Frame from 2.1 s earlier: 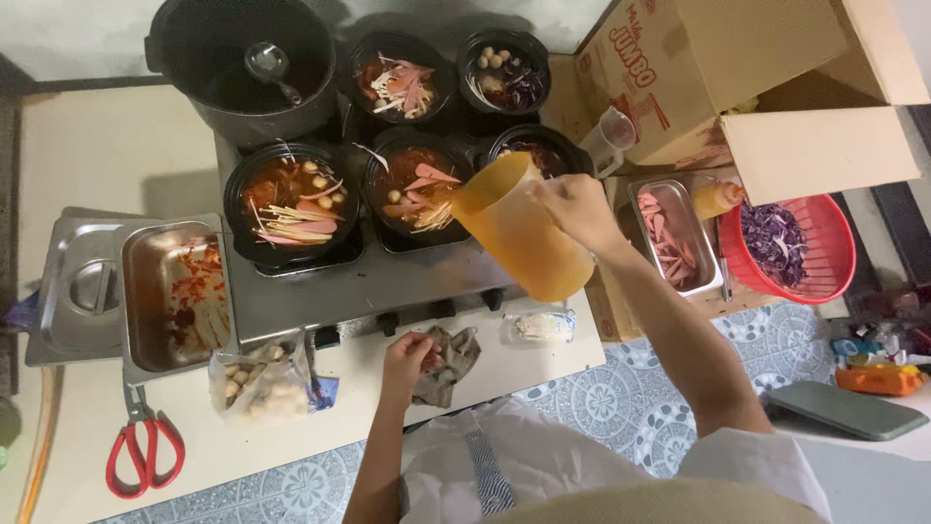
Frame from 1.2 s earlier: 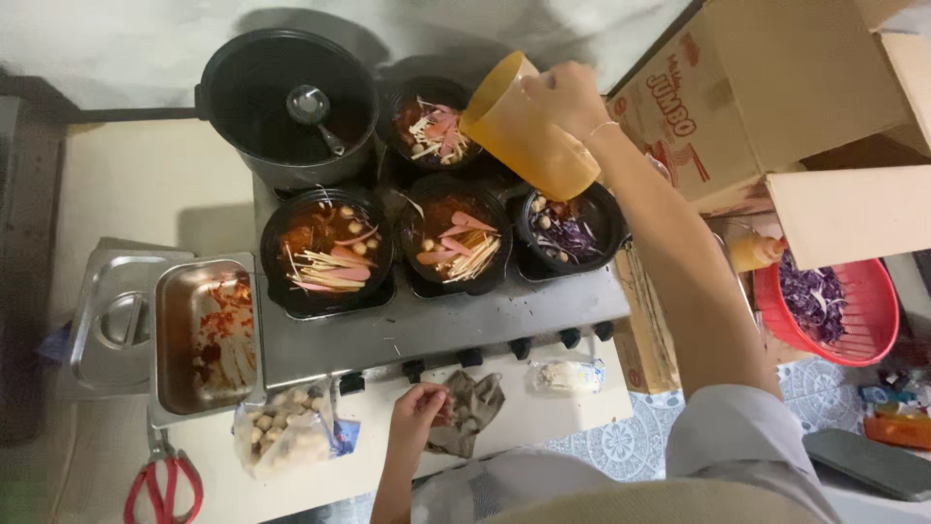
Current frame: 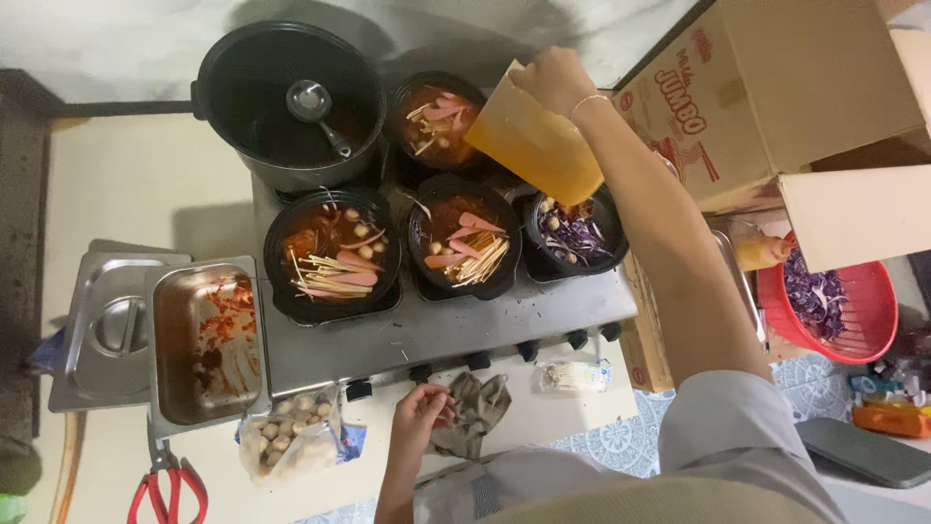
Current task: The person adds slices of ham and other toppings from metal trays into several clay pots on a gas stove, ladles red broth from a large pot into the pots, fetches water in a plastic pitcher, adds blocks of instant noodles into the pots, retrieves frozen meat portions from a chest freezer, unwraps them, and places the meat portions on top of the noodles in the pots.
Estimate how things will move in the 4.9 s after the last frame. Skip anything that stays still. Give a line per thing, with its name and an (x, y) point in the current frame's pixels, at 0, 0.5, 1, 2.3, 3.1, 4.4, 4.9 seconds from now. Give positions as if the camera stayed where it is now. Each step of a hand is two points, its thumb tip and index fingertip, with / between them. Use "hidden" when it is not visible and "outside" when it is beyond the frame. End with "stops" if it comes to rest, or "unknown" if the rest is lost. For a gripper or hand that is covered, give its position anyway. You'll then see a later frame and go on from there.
orange plastic pitcher: (534, 137) (532, 139) (524, 131) (252, 431) (167, 172) (135, 204) (135, 204)
left hand: (443, 394)/(449, 392) (440, 400)/(446, 399) (422, 408)/(429, 405) outside (251, 486)/(256, 470) (309, 412)/(281, 387) (650, 375)/(663, 373)
right hand: (530, 81)/(526, 79) (508, 75)/(513, 84) (550, 53)/(555, 90) (352, 405)/(343, 412) (161, 184)/(170, 192) (522, 517)/(512, 519) (775, 500)/(772, 492)

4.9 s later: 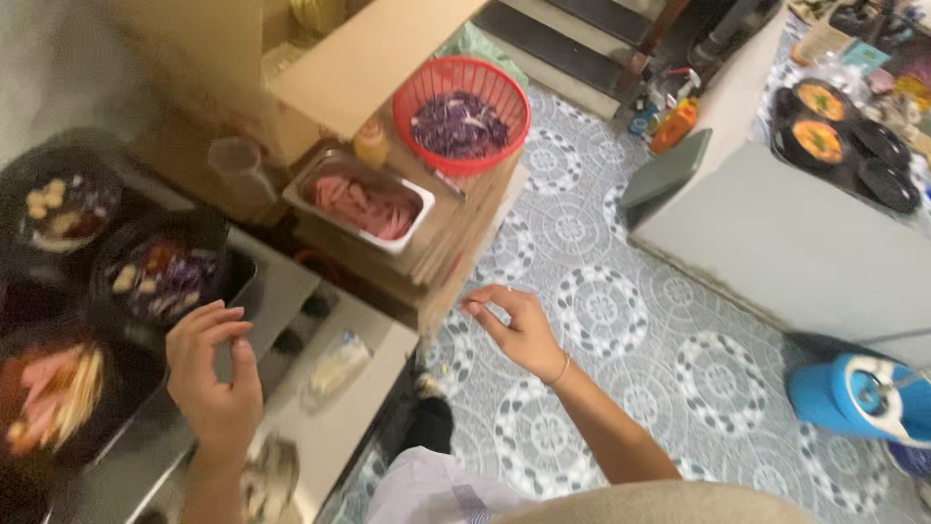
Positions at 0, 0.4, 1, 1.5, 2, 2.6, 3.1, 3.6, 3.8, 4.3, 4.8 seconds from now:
round instant noodle block: hidden hidden (292, 25) (289, 27) (352, 37) (210, 440) outside outside (40, 371) (59, 364) (28, 396)
round instant noodle block: hidden hidden (302, 31) (301, 37) (312, 43) outside outside outside outside outside outside
round instant noodle block: hidden hidden (311, 37) (309, 43) (300, 38) outside outside outside outside outside outside
left hand: (238, 338)/(242, 327) (357, 119)/(356, 110) (326, 90)/(316, 89) (302, 76)/(292, 77) (341, 91)/(278, 57) outside outside outside outside outside outside
right hand: (472, 310)/(469, 305) (481, 131)/(468, 120) (320, 29)/(285, 8) (320, 23)/(282, 11) (375, 13)/(326, 10) (220, 419)/(169, 407) outside outside (41, 359)/(22, 320) (62, 343)/(70, 301) (46, 376)/(26, 342)

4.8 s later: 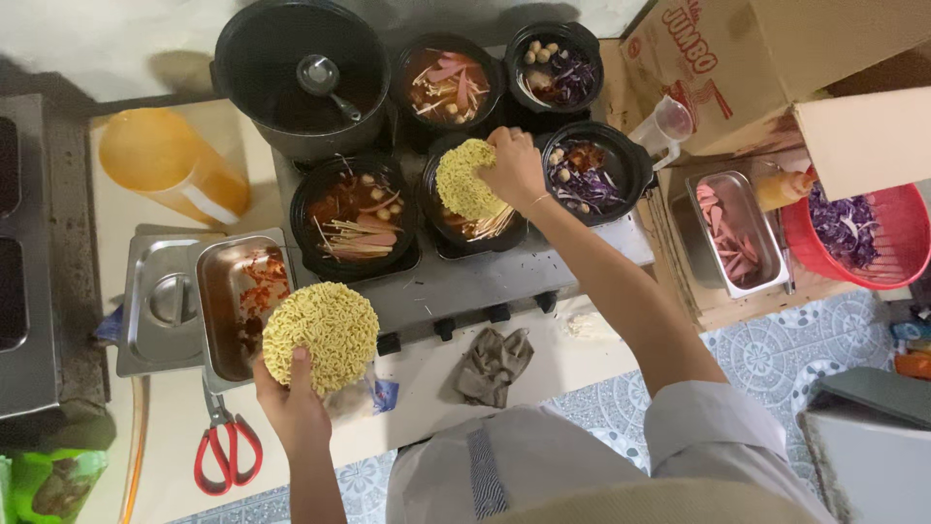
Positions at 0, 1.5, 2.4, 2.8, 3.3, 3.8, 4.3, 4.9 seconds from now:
round instant noodle block: (320, 338) (340, 213) stops
round instant noodle block: (320, 345) (457, 78) (461, 99) stops
small packet of enoki mushrooms: (588, 323) (588, 323) (588, 323) (588, 323) (588, 323) (575, 330) (736, 259) (724, 242)
left hand: (298, 353)/(283, 339) (320, 320)/(308, 295) (440, 334)/(429, 339) (537, 344)/(553, 310) (570, 388)/(564, 376) (503, 398)/(496, 384) (588, 354)/(585, 335) (526, 443)/(516, 428)
right hand: (477, 172)/(493, 142) (467, 56)/(483, 41) (600, 302)/(596, 308) (713, 368)/(717, 346) (640, 369)/(638, 356) (576, 345)/(574, 313) (723, 282)/(743, 261) (610, 303)/(613, 302)

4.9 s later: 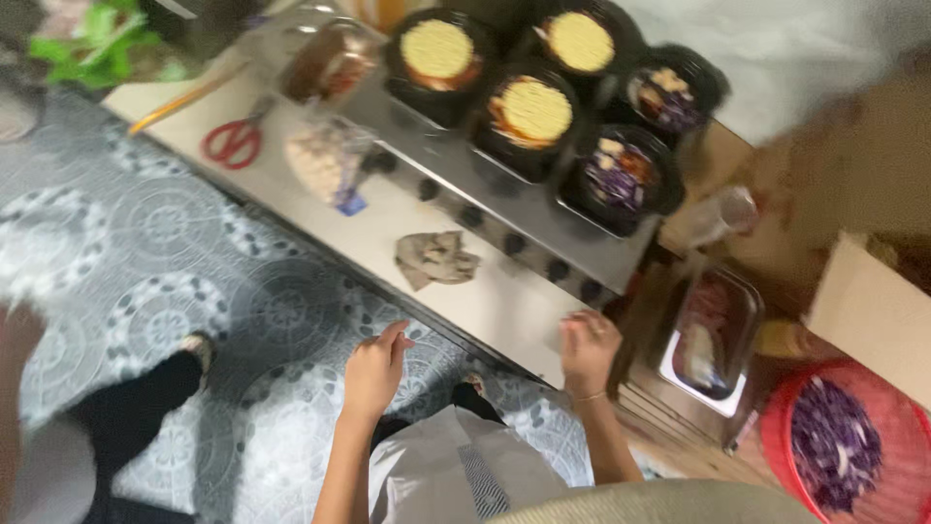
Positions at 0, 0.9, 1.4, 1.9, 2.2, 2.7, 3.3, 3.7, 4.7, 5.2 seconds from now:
left hand: (401, 338)/(405, 323) outside outside outside outside outside outside outside outside outside
right hand: (564, 325)/(567, 326) (134, 341)/(129, 336) outside outside outside outside outside outside outside unknown

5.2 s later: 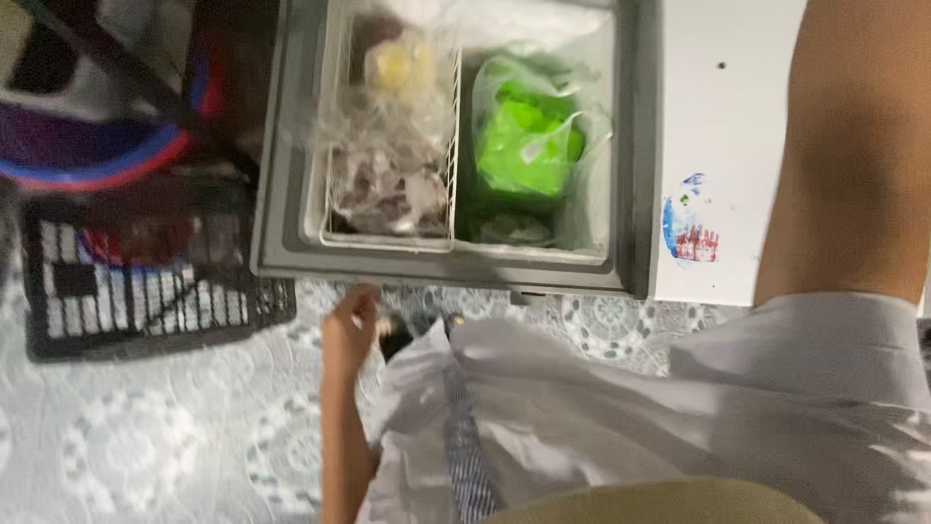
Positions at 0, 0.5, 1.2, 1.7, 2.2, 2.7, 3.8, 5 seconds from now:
large clear plastic bag of meat portions: (375, 167) (387, 148) (389, 131) (384, 121) (381, 127) (381, 127) (379, 137) (383, 135)
plastic-wrapped frozen meat portion: hidden hidden hidden hidden (393, 165) (409, 171) hidden (433, 175)
left hand: (374, 300)/(375, 289) (436, 227)/(425, 223) (379, 165)/(373, 142) (391, 172)/(395, 159) (419, 185)/(403, 135) (411, 174)/(412, 192) (368, 219)/(368, 209) (354, 174)/(351, 176)

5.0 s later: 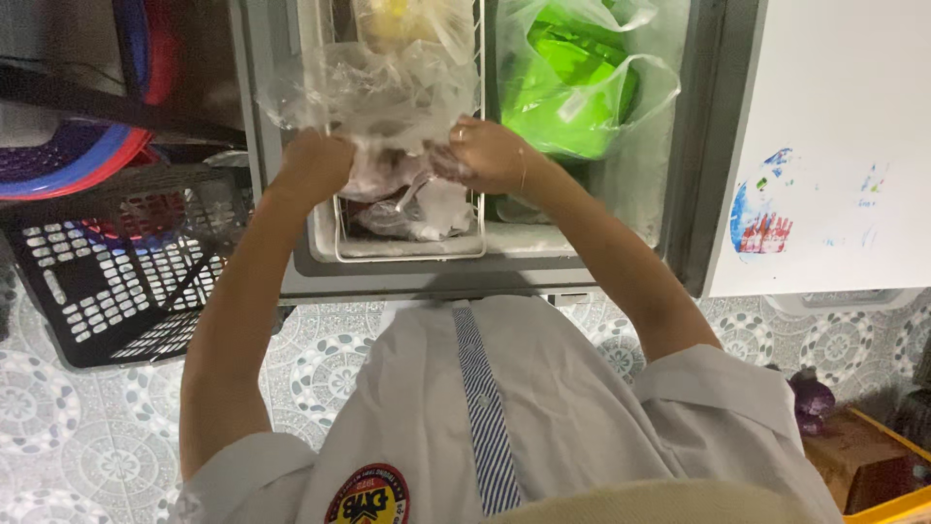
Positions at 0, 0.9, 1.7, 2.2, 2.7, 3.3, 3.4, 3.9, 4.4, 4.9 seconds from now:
large clear plastic bag of meat portions: (381, 124) (382, 70) (394, 127) (386, 116) (270, 92) (270, 92) (270, 92) (270, 92) (270, 92) hidden
plastic-wrapped frozen meat portion: (448, 160) (435, 54) (453, 200) (456, 149) (474, 165) (438, 76) (406, 83) (343, 81) (333, 185) (279, 513)
plastic-wrapped frozen meat portion: hidden hidden hidden hidden (370, 149) (389, 133) (360, 139) (316, 140) (326, 267) outside
right hand: (421, 170)/(419, 156) (427, 77)/(418, 29) (445, 216)/(445, 190) (450, 150)/(456, 138) (479, 170)/(466, 150) unknown

